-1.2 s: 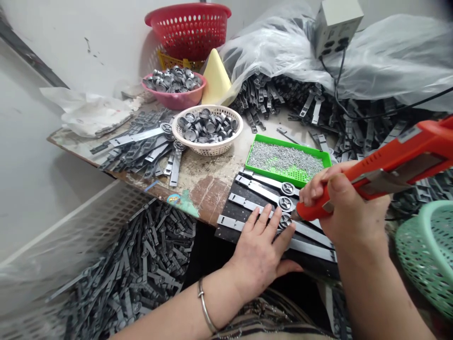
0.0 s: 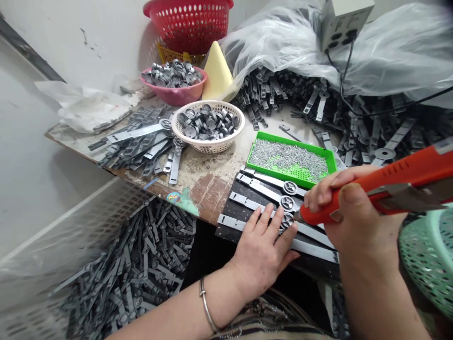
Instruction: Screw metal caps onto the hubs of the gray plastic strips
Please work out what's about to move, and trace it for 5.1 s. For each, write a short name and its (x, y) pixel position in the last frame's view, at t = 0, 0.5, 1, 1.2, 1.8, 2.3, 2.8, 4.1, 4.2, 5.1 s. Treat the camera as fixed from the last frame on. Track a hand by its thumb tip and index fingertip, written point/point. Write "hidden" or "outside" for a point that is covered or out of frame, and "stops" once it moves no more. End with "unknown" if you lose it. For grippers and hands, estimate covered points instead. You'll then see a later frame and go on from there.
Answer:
orange electric screwdriver: (382, 187) (375, 182) (372, 172) (399, 163) (361, 117) (350, 124) (348, 124) (449, 201) (448, 208) (445, 228)
left hand: (299, 255)/(297, 227) (299, 254)/(297, 227) (298, 252)/(297, 228) (296, 252)/(296, 225) (297, 256)/(297, 222) (297, 247)/(297, 218) (297, 246)/(298, 219) (295, 262)/(288, 252) (296, 256)/(282, 241) (294, 256)/(289, 245)
right hand: (336, 185)/(337, 197) (325, 185)/(328, 189) (311, 176)/(317, 187) (342, 164)/(347, 174) (327, 119)/(337, 124) (318, 125)/(323, 133) (316, 125)/(320, 134) (398, 204)/(374, 212) (408, 210)/(382, 221) (403, 231)/(377, 226)

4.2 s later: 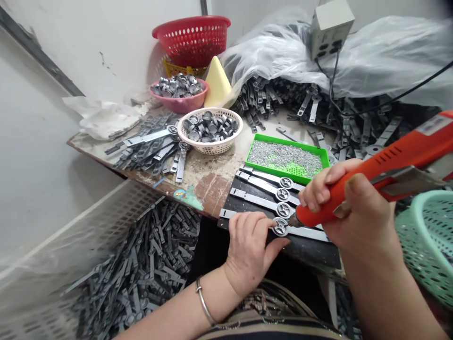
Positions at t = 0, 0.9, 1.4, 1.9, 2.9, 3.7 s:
orange electric screwdriver: (377, 174) (373, 187) (361, 180) (354, 186) (348, 185) (329, 185)
left hand: (288, 238)/(276, 227) (287, 239)/(283, 230) (292, 265)/(292, 231) (290, 262)/(291, 231) (287, 256)/(290, 231) (282, 244)/(290, 231)
right hand: (348, 176)/(342, 192) (344, 190)/(338, 195) (315, 183)/(318, 192) (317, 187)/(318, 194) (310, 190)/(311, 195) (299, 187)/(301, 197)

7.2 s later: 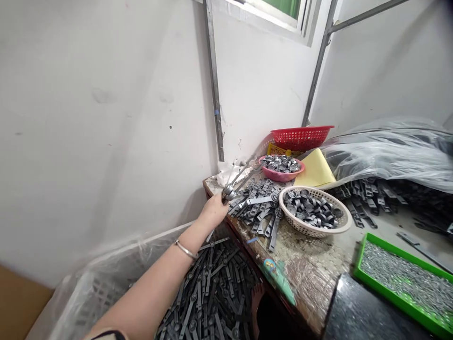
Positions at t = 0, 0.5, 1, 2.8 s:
bunch of four gray plastic strips: (229, 192) (243, 183) hidden hidden
large bundle of gray plastic strips: (258, 206) (258, 206) (257, 198) (244, 205)
left hand: (231, 200)/(228, 195) (244, 189)/(241, 186) (257, 195)/(248, 189) (246, 236)/(233, 210)

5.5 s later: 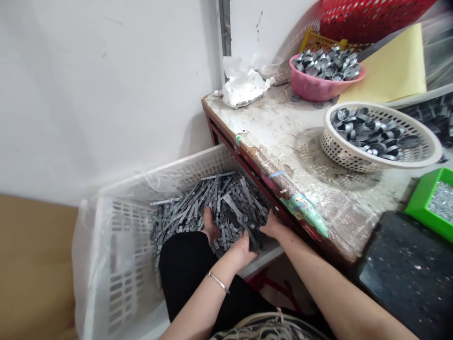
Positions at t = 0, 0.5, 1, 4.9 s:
left hand: (258, 245)/(256, 236) (244, 266)/(249, 253) (259, 312)/(268, 299) unknown

